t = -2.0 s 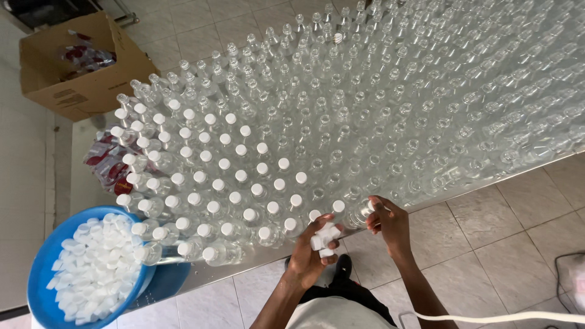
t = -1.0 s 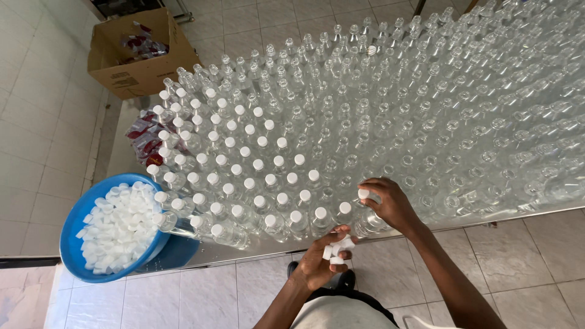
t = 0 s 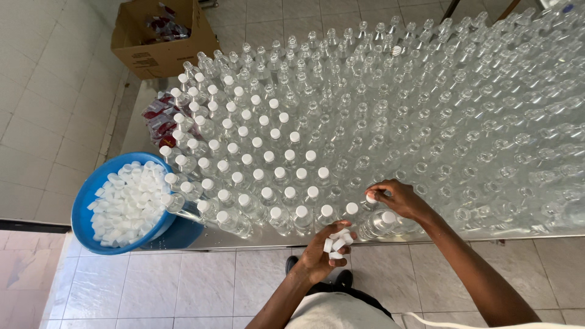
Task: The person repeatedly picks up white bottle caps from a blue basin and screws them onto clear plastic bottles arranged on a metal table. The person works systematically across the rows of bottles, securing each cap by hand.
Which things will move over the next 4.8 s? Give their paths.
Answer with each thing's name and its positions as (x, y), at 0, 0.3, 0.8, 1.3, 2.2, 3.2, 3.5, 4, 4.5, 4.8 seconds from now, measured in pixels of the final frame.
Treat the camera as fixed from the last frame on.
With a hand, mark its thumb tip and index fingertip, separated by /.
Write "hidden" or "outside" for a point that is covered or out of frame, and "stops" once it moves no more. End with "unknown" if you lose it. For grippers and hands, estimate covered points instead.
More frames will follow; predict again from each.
white bottle cap: hidden hidden hidden hidden hidden hidden hidden hidden (345, 206) (358, 179)
handful of white bottle caps: (337, 243) (335, 252) (338, 256) (340, 254) (348, 254) (321, 247) (304, 239) (304, 225) (341, 230) (338, 216)
left hand: (342, 227)/(348, 224) (339, 235)/(346, 233) (341, 239)/(346, 236) (343, 236)/(348, 235) (344, 228)/(365, 233) (327, 234)/(329, 222) (307, 223)/(314, 215) (306, 202)/(319, 205) (341, 202)/(352, 205) (341, 194)/(345, 193)
right hand: (370, 194)/(366, 194) (371, 197)/(365, 192) (371, 201)/(371, 196) (366, 200)/(364, 195) (365, 211)/(356, 194) (336, 200)/(333, 188) (335, 192)/(333, 188) (335, 194)/(335, 187) (345, 209)/(339, 207) (358, 182)/(357, 178)

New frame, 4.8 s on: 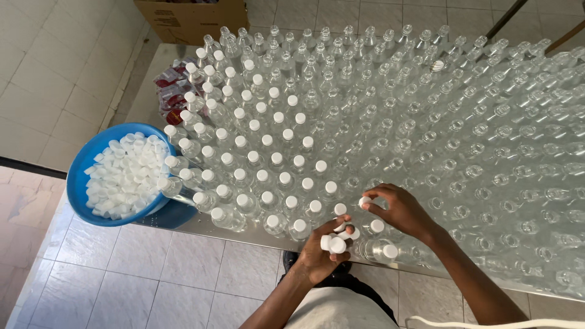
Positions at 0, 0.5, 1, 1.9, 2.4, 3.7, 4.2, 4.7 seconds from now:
white bottle cap: hidden hidden hidden hidden hidden (346, 184) (343, 159) (343, 160)
handful of white bottle caps: (336, 241) (319, 237) (327, 234) (328, 239) (322, 230) (325, 228) (282, 231) (292, 226)
left hand: (343, 219)/(348, 219) (326, 215)/(324, 215) (335, 217)/(335, 213) (334, 222)/(333, 219) (327, 213)/(327, 211) (318, 208)/(324, 210) (274, 212)/(284, 209) (284, 201)/(302, 204)
right hand: (364, 206)/(364, 200) (361, 205)/(359, 198) (360, 206)/(359, 199) (356, 195)/(354, 180) (351, 180)/(351, 174) (345, 192)/(340, 176) (343, 158)/(339, 157) (340, 156)/(342, 160)

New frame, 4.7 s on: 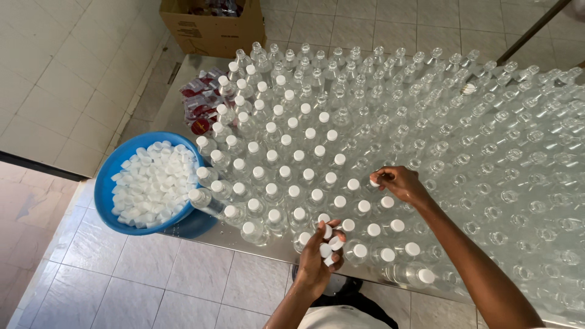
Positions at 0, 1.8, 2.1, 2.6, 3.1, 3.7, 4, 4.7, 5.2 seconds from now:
white bottle cap: hidden hidden hidden hidden (377, 235) (392, 163) stops
white bottle cap: hidden hidden hidden hidden hidden hidden hidden (369, 206) (412, 182)
handful of white bottle caps: (329, 247) hidden hidden (321, 231) (367, 253) (331, 263) (326, 260) (359, 255) (365, 252)
right hand: (372, 176)/(372, 179) (365, 160)/(364, 157) (362, 163)/(363, 161) (366, 174)/(368, 165) (373, 241)/(373, 226) (389, 169)/(387, 160) (388, 160)/(388, 161) (380, 209)/(374, 197) (403, 191)/(406, 176)

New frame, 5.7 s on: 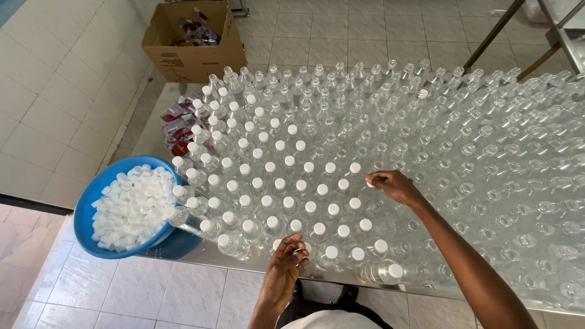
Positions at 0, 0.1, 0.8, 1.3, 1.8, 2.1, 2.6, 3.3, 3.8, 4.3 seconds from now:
handful of white bottle caps: hidden hidden hidden hidden hidden hidden hidden (108, 208) (118, 207) (180, 202)
left hand: (303, 254)/(300, 237) (306, 249)/(305, 235) (344, 235)/(346, 216) (305, 238)/(307, 221) (266, 272)/(267, 262) (227, 277)/(232, 267) (158, 226)/(127, 212) (119, 203)/(110, 200) (108, 194)/(117, 189) (177, 187)/(191, 183)
right hand: (369, 179)/(366, 179) (368, 180)/(367, 180) (348, 258)/(343, 229) (375, 212)/(377, 200) (378, 201)/(374, 200) (382, 202)/(374, 200) (408, 206)/(411, 195) (422, 262)/(424, 249) (307, 231)/(304, 220) (189, 194)/(177, 175)

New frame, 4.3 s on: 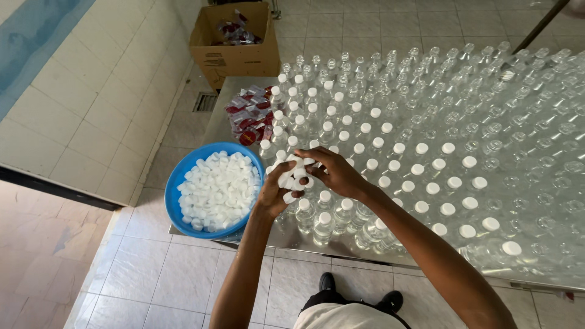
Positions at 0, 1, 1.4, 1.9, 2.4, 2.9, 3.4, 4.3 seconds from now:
white bottle cap: (308, 162) (503, 202) (498, 204) (497, 205) (506, 201) stops
white bottle cap: hidden hidden hidden hidden hidden (499, 202) (501, 163) (469, 141)
handful of white bottle caps: (294, 178) (426, 191) (459, 199) (491, 200) (485, 205) (494, 218) (523, 218) (452, 222)
left hand: (295, 163)/(302, 161) (434, 174)/(433, 173) (467, 183)/(461, 182) (512, 189)/(506, 189) (510, 202)/(505, 202) (522, 220)/(518, 219) (547, 216)/(543, 213) (452, 207)/(454, 204)
right hand: (307, 169)/(297, 150) (501, 200)/(497, 199) (497, 207)/(490, 201) (491, 207)/(486, 204) (512, 190)/(501, 180) (507, 203)/(485, 199) (506, 170)/(487, 159) (469, 146)/(458, 141)

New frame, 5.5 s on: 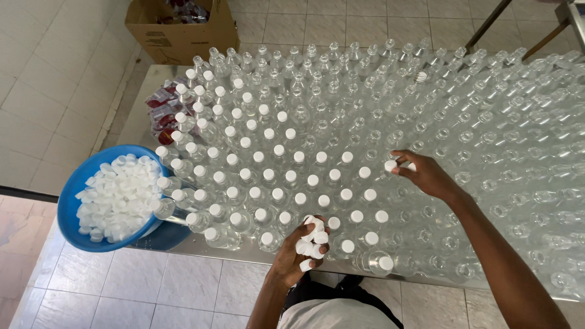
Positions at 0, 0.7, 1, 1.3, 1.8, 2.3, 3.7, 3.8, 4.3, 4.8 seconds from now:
white bottle cap: (390, 165) (409, 166) (408, 168) (399, 165) (388, 173) stops
white bottle cap: hidden hidden hidden hidden hidden hidden (360, 210) (367, 196) (371, 148) (369, 154)
handful of white bottle caps: (312, 242) (314, 242) (318, 240) (315, 239) (316, 238) (324, 236) (349, 241) (350, 239) (335, 238) (341, 227)
left hand: (313, 225)/(323, 222) (315, 226)/(325, 224) (317, 223)/(328, 220) (315, 224)/(325, 220) (315, 222)/(325, 218) (325, 220)/(335, 218) (350, 216)/(364, 221) (349, 217)/(362, 219) (332, 216)/(344, 216) (334, 203)/(345, 205)
right hand: (395, 169)/(391, 158) (408, 168)/(403, 164) (407, 170)/(404, 171) (396, 172)/(391, 162) (385, 171)/(382, 164) (380, 173)/(378, 172) (363, 212)/(355, 202) (370, 197)/(361, 186) (366, 151)/(365, 148) (366, 151)/(365, 148)

